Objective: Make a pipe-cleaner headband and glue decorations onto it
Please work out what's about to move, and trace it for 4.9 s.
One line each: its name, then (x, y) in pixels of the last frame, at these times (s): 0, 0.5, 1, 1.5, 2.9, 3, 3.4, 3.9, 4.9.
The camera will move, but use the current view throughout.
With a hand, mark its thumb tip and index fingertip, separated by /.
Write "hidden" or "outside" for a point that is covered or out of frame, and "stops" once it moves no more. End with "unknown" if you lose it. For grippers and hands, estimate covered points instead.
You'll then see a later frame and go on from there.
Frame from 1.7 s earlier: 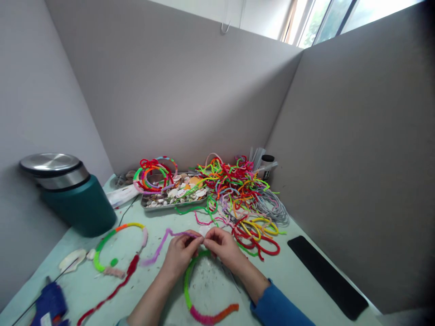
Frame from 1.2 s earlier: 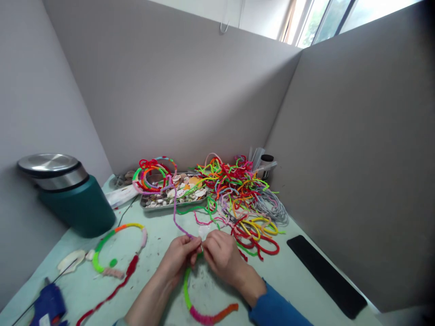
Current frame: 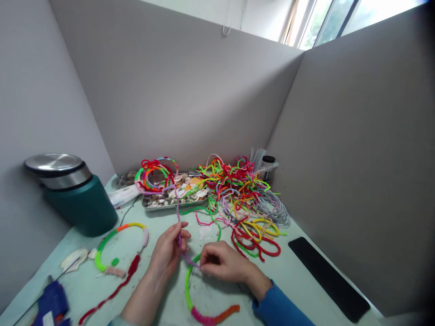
purple pipe cleaner: (179, 226) (207, 234) (217, 280) (222, 287) (245, 277) (250, 279) (250, 281) (249, 285) (247, 280)
headband partly wrapped in green, pink and orange: (189, 302) (189, 302) (189, 302) (189, 302) (182, 296) (181, 296) stops
left hand: (184, 223)/(187, 223) (206, 242)/(211, 252) (208, 237)/(208, 241) (207, 239)/(204, 246) (201, 247)/(206, 247) (202, 247)/(207, 246) (203, 247)/(208, 247) (205, 247)/(209, 247) (207, 247)/(206, 252)
right hand: (202, 272)/(202, 270) (221, 220)/(218, 218) (207, 240)/(204, 254) (205, 243)/(204, 260) (220, 228)/(218, 229) (217, 234)/(213, 231) (215, 240)/(208, 236) (212, 242)/(208, 246) (212, 241)/(213, 236)

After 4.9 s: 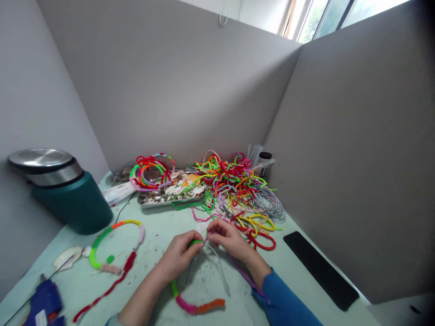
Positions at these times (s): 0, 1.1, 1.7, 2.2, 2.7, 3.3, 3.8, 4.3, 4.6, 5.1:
purple pipe cleaner: (243, 273) (236, 258) (237, 272) (235, 277) (230, 280) (206, 258) (198, 232) (201, 242) (198, 248) (196, 237)
headband partly wrapped in green, pink and orange: (175, 289) (174, 292) (177, 287) (179, 285) (179, 287) (178, 269) (179, 263) (178, 266) (182, 270) (183, 273)
left hand: (203, 243)/(202, 248) (203, 247)/(203, 253) (200, 238)/(200, 243) (201, 238)/(203, 231) (202, 240)/(203, 244) (184, 221)/(181, 221) (177, 219)/(174, 218) (180, 219)/(177, 219) (191, 225)/(189, 222) (191, 226)/(192, 226)
right hand: (208, 237)/(209, 232) (220, 219)/(220, 208) (209, 235)/(208, 238) (204, 238)/(205, 244) (202, 237)/(202, 245) (218, 219)/(214, 228) (217, 238)/(218, 244) (218, 246)/(210, 243) (202, 241)/(201, 241) (200, 244)/(199, 247)

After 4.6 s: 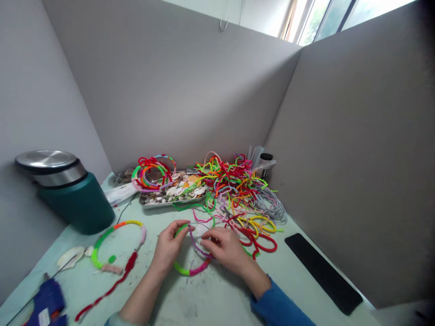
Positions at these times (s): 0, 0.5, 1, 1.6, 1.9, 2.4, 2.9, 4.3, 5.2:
purple pipe cleaner: (198, 249) (196, 237) (198, 233) (195, 239) (195, 237) (196, 236) (202, 233) (204, 233) (202, 239)
headband partly wrapped in green, pink and orange: (182, 271) (183, 273) (182, 276) (181, 277) (180, 279) (179, 281) (178, 286) (181, 285) (182, 286)
left hand: (191, 226)/(190, 223) (192, 226)/(192, 226) (192, 227)/(193, 226) (194, 228)/(191, 229) (194, 228)/(190, 231) (195, 230)/(192, 232) (200, 239)/(199, 239) (203, 241)/(199, 240) (200, 236)/(198, 237)
right hand: (203, 241)/(201, 242) (201, 245)/(200, 248) (205, 241)/(202, 244) (201, 248)/(201, 251) (202, 247)/(201, 249) (203, 245)/(201, 247) (209, 230)/(207, 236) (206, 232)/(207, 236) (202, 235)/(203, 245)

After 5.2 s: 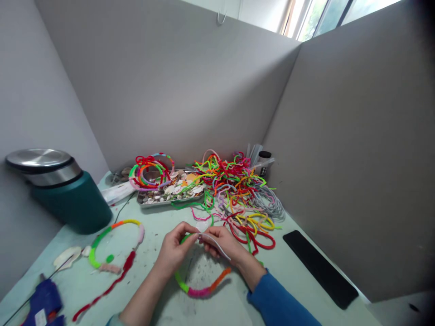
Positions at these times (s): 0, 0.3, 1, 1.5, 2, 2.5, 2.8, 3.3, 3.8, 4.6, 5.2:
headband partly wrapped in green, pink and orange: (181, 284) (177, 278) (179, 277) (178, 286) (179, 290) (179, 285) (179, 279) (183, 279) (182, 277) (178, 290) (179, 293)
left hand: (198, 234)/(197, 236) (190, 226)/(188, 226) (189, 227)/(188, 225) (199, 236)/(201, 235) (204, 243)/(208, 235) (199, 236)/(201, 234) (193, 228)/(192, 229) (193, 228)/(193, 227) (192, 227)/(189, 227) (203, 239)/(202, 237) (204, 244)/(209, 242)
right hand: (201, 234)/(202, 243) (216, 216)/(210, 222) (203, 237)/(201, 236) (206, 232)/(203, 234) (204, 231)/(205, 238) (206, 228)/(203, 237) (211, 228)/(206, 230) (195, 240)/(195, 233) (199, 241)/(196, 241) (210, 227)/(207, 232) (203, 239)/(203, 248)

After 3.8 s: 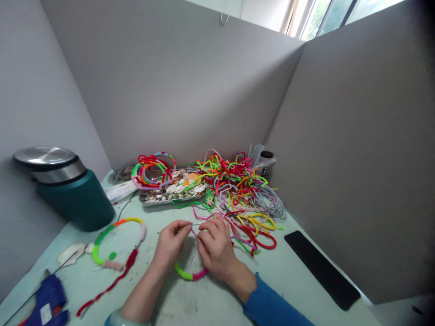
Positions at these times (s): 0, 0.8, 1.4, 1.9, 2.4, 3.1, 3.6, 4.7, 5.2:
purple pipe cleaner: (195, 234) (206, 230) (205, 241) (200, 230) (195, 234) (200, 232) (202, 232) (205, 231) (202, 236)
headband partly wrapped in green, pink and orange: (184, 274) (179, 287) (181, 290) (180, 280) (182, 280) (181, 284) (182, 288) (180, 290) (181, 286)
left hand: (193, 225)/(191, 225) (204, 237)/(203, 235) (205, 243)/(210, 241) (194, 227)/(194, 227) (194, 227)/(193, 226) (198, 232)/(200, 227) (200, 234)/(202, 235) (204, 241)/(205, 233) (203, 238)/(204, 231)
right hand: (201, 240)/(197, 240) (211, 225)/(209, 230) (205, 238)/(204, 247) (213, 229)/(208, 229) (201, 240)/(197, 231) (207, 230)/(206, 236) (208, 229)/(207, 235) (213, 224)/(212, 229) (208, 233)/(209, 239)

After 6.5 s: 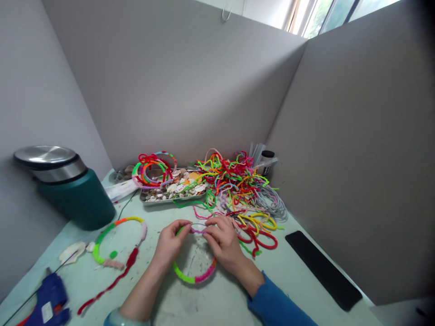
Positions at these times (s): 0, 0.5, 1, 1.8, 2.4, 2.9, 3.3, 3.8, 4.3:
headband partly wrapped in green, pink and orange: (184, 277) (187, 275) (184, 275) (179, 290) (180, 283) (182, 277) (185, 276) (180, 293) (181, 290)
left hand: (192, 224)/(192, 225) (196, 225)/(197, 230) (193, 225)/(194, 228) (205, 240)/(205, 245) (200, 232)/(202, 232) (191, 224)/(191, 228) (192, 223)/(192, 226) (202, 237)/(204, 240) (203, 240)/(202, 238)
right hand: (207, 234)/(203, 235) (212, 225)/(209, 231) (204, 241)/(199, 237) (208, 230)/(206, 234) (208, 228)/(206, 234) (203, 240)/(202, 233) (206, 237)/(202, 235) (214, 227)/(210, 230) (210, 230)/(209, 236)

